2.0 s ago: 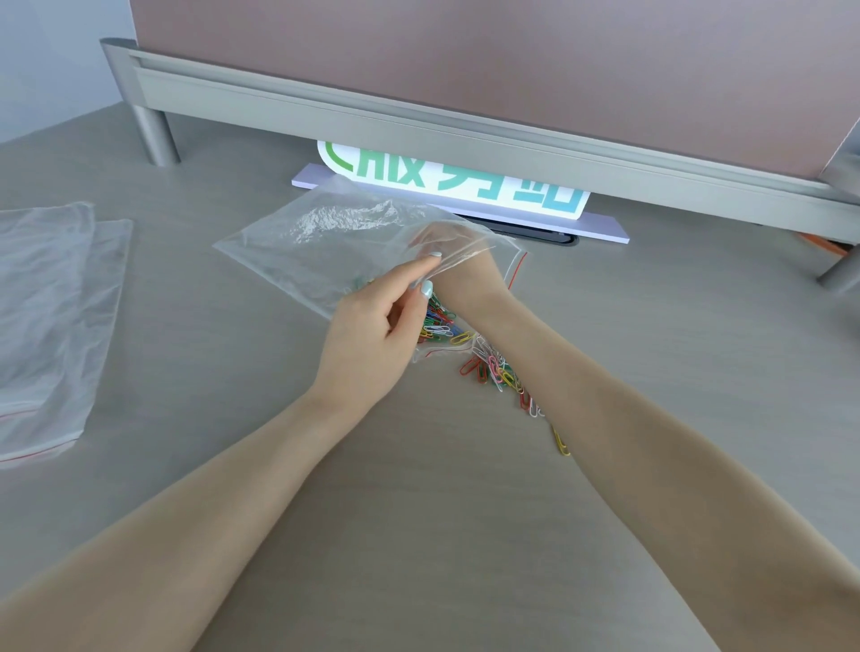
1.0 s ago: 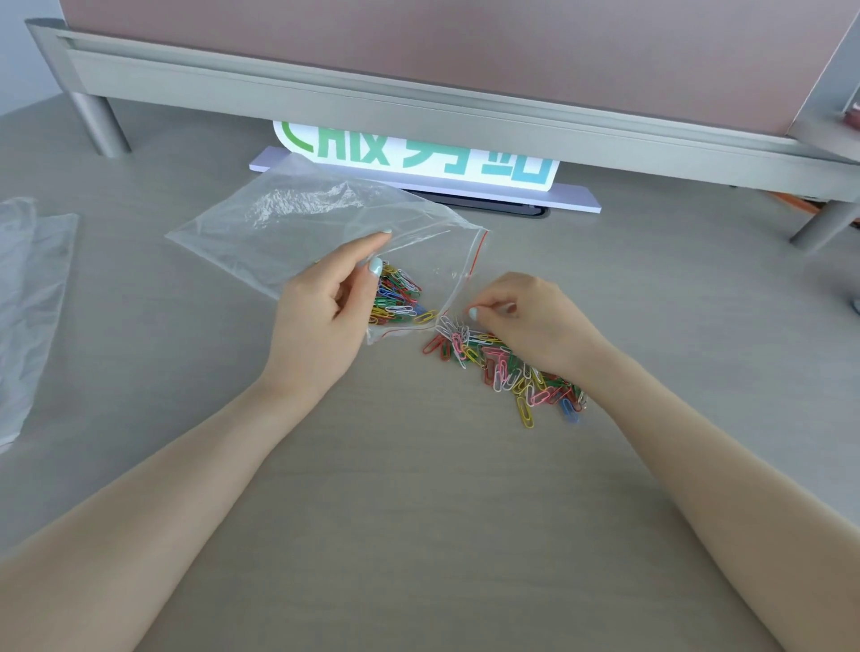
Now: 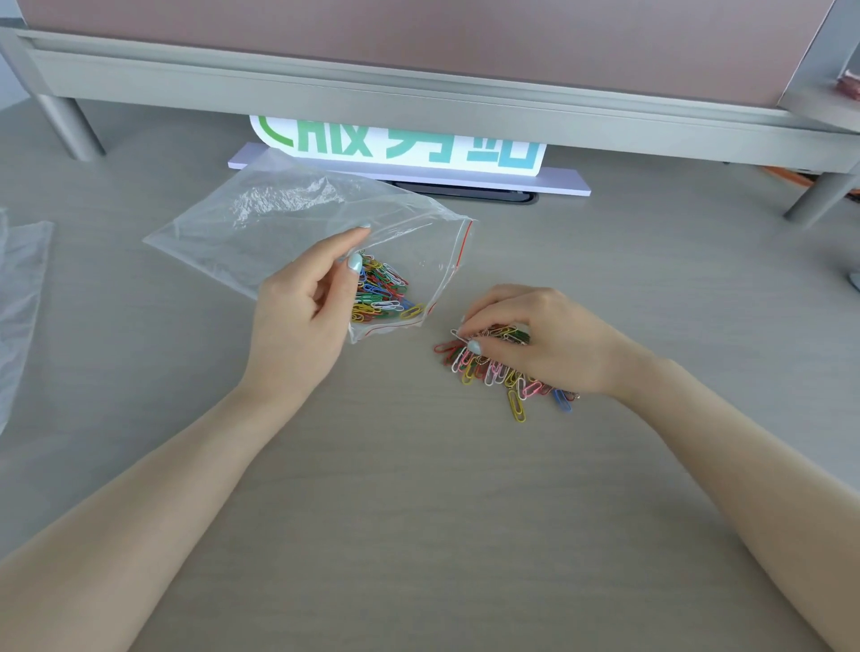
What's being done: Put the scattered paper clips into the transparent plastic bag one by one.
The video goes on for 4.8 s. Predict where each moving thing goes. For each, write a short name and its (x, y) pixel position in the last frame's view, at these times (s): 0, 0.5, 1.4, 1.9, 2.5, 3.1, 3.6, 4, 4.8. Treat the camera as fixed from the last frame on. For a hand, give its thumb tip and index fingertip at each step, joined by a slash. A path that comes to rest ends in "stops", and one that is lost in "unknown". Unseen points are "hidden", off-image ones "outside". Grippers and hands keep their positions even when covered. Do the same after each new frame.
bunch of colored paper clips: hidden (502, 346) (501, 336) (500, 315) hidden hidden hidden hidden hidden
right hand: (470, 340)/(452, 338) (470, 381)/(446, 327) (493, 347)/(476, 352) (491, 326)/(480, 327) (373, 261)/(383, 279) (357, 260)/(364, 289) (498, 321)/(485, 308) (445, 385)/(446, 308) (500, 380)/(479, 310)

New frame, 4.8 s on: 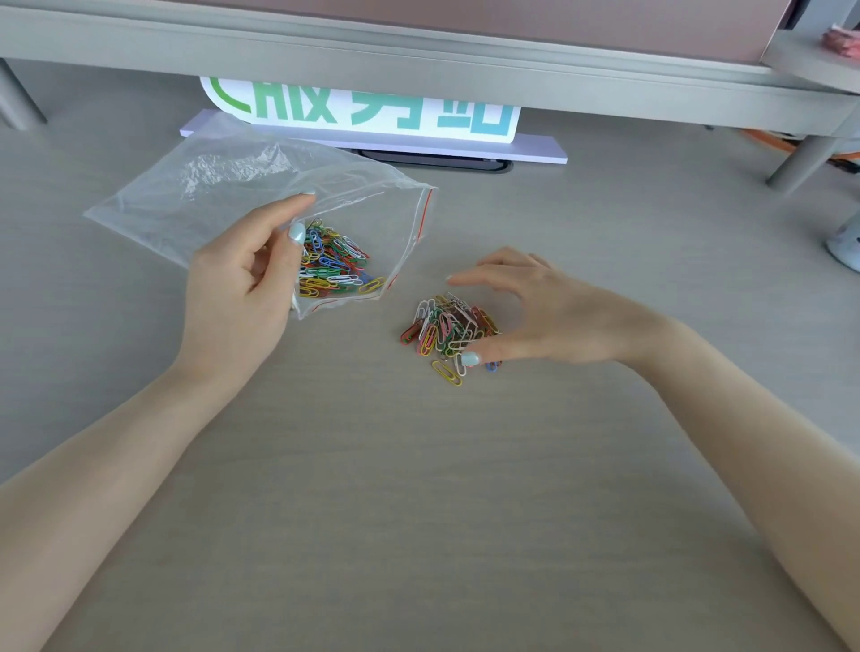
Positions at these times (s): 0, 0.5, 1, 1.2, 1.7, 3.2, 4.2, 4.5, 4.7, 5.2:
transparent zip bag: (262, 204) (261, 206) (259, 206) (259, 207) (250, 206) stops
bunch of colored paper clips: hidden (464, 324) (481, 315) (483, 312) (474, 297) hidden hidden hidden hidden hidden
right hand: (459, 353)/(441, 281) (460, 340)/(437, 321) (472, 320)/(451, 323) (475, 319)/(454, 325) (465, 306)/(448, 307) (440, 312)/(409, 304) (436, 338)/(415, 299) (429, 357)/(394, 319) (427, 340)/(396, 320) (451, 344)/(411, 331)

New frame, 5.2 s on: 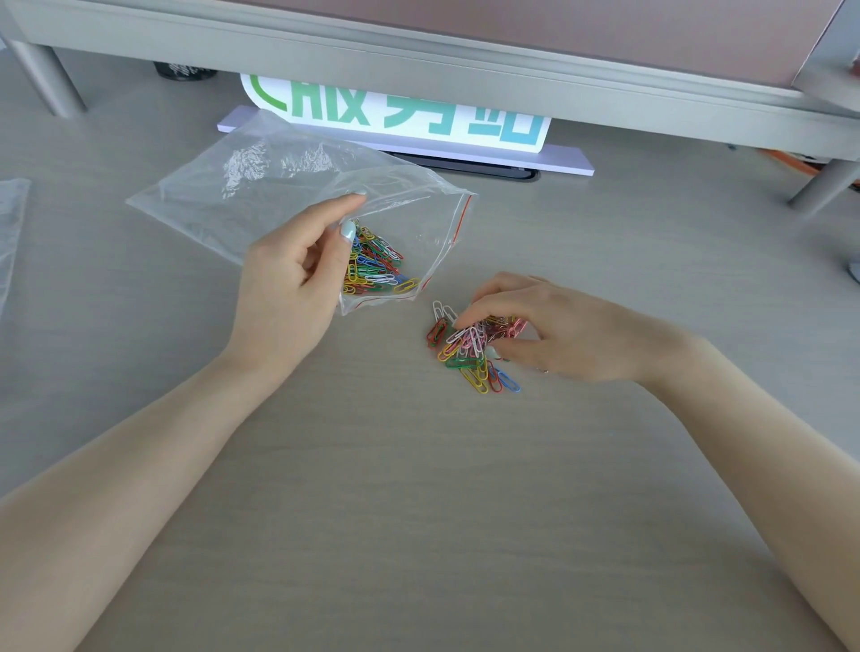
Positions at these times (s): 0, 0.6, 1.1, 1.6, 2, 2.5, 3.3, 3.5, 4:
bunch of colored paper clips: (476, 336) (476, 340) (477, 345) (474, 336) (477, 331) (480, 329) (378, 223) (380, 226) hidden
right hand: (488, 343)/(449, 329) (486, 335)/(472, 340) (467, 391)/(435, 312) (474, 342)/(457, 337) (477, 335)/(465, 337) (480, 332)/(470, 340) (366, 221)/(366, 238) (369, 220)/(365, 235) (468, 310)/(447, 290)

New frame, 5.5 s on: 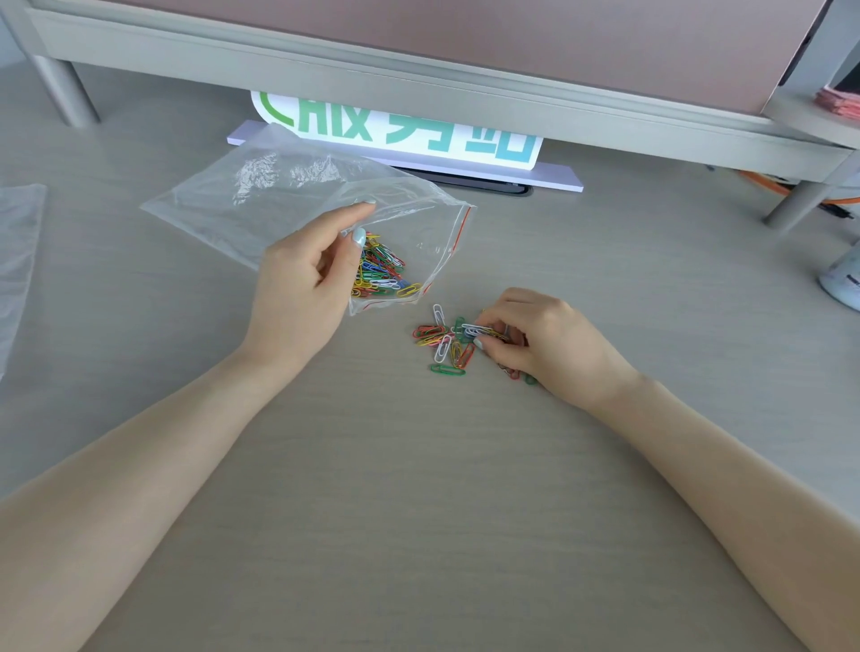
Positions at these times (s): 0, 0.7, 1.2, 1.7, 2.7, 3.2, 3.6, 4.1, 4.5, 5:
bunch of colored paper clips: (486, 332) (481, 310) hidden hidden hidden hidden hidden hidden hidden hidden
bunch of colored paper clips: hidden hidden hidden hidden hidden hidden (481, 331) (480, 332) (479, 333) (415, 241)
right hand: (478, 337)/(481, 343) (482, 311)/(489, 330) (362, 231)/(379, 245) (372, 222)/(358, 240) (411, 361)/(400, 328) (455, 338)/(439, 309) (471, 366)/(438, 315) (474, 341)/(462, 338) (483, 334)/(462, 339) (425, 262)/(404, 258)

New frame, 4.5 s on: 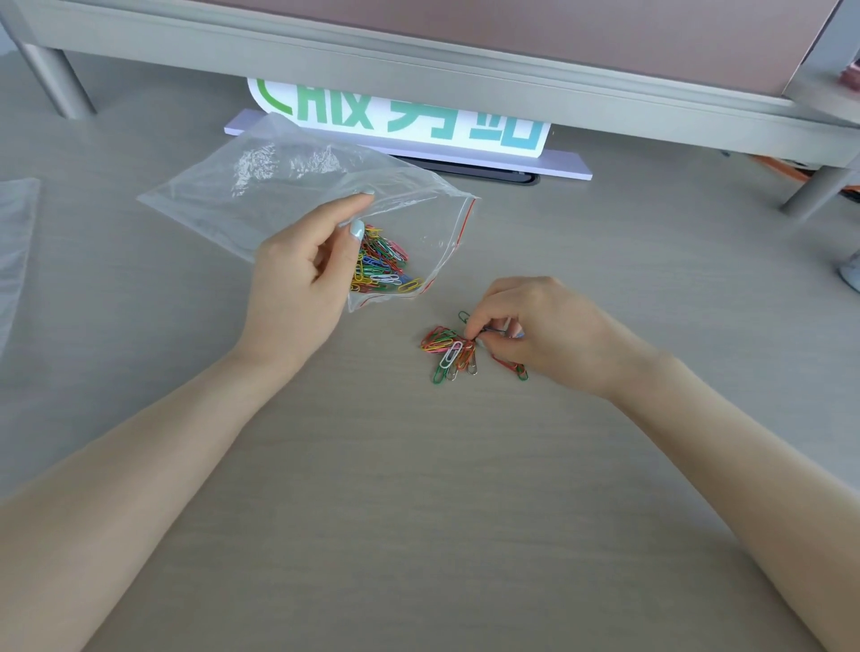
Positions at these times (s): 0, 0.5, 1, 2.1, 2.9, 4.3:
bunch of colored paper clips: (481, 333) (415, 238) hidden hidden hidden hidden
right hand: (485, 334)/(463, 340) (425, 261)/(403, 257) (363, 223)/(368, 239) (447, 360)/(434, 353) (461, 339)/(450, 348) (492, 358)/(484, 311)

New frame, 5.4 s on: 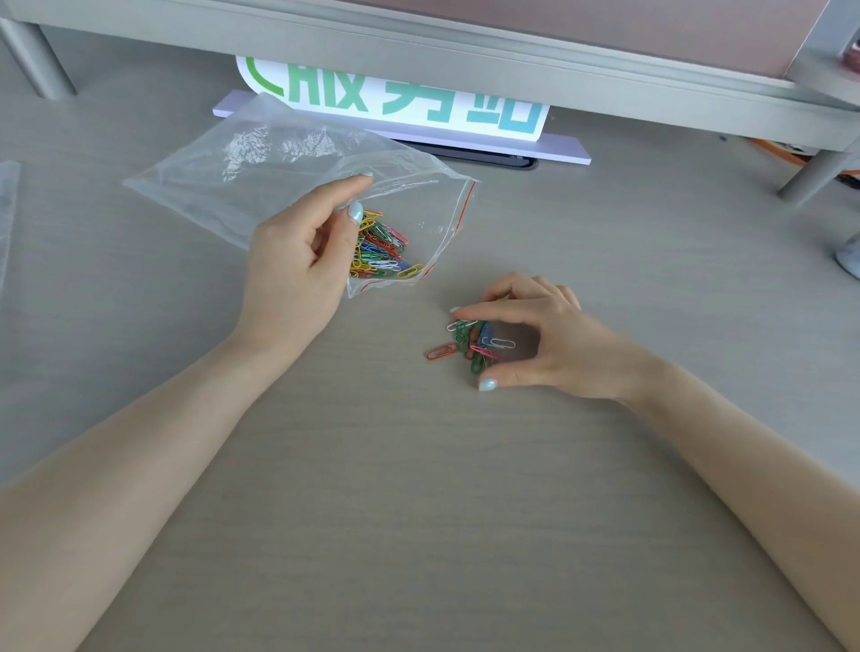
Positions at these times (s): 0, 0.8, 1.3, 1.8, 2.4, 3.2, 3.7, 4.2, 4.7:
bunch of colored paper clips: (484, 340) (483, 329) (474, 303) hidden hidden hidden hidden hidden hidden
small bunch of red and green paper clips: (442, 352) (442, 352) (442, 352) (442, 352) (442, 352) (485, 351) (486, 342) (489, 343) hidden
right hand: (471, 389)/(444, 319) (481, 332)/(478, 339) (491, 301)/(484, 315) (375, 204)/(395, 222) (434, 266)/(413, 265) (468, 374)/(481, 322) (478, 349)/(466, 336) (491, 344)/(483, 352) (367, 217)/(383, 246)

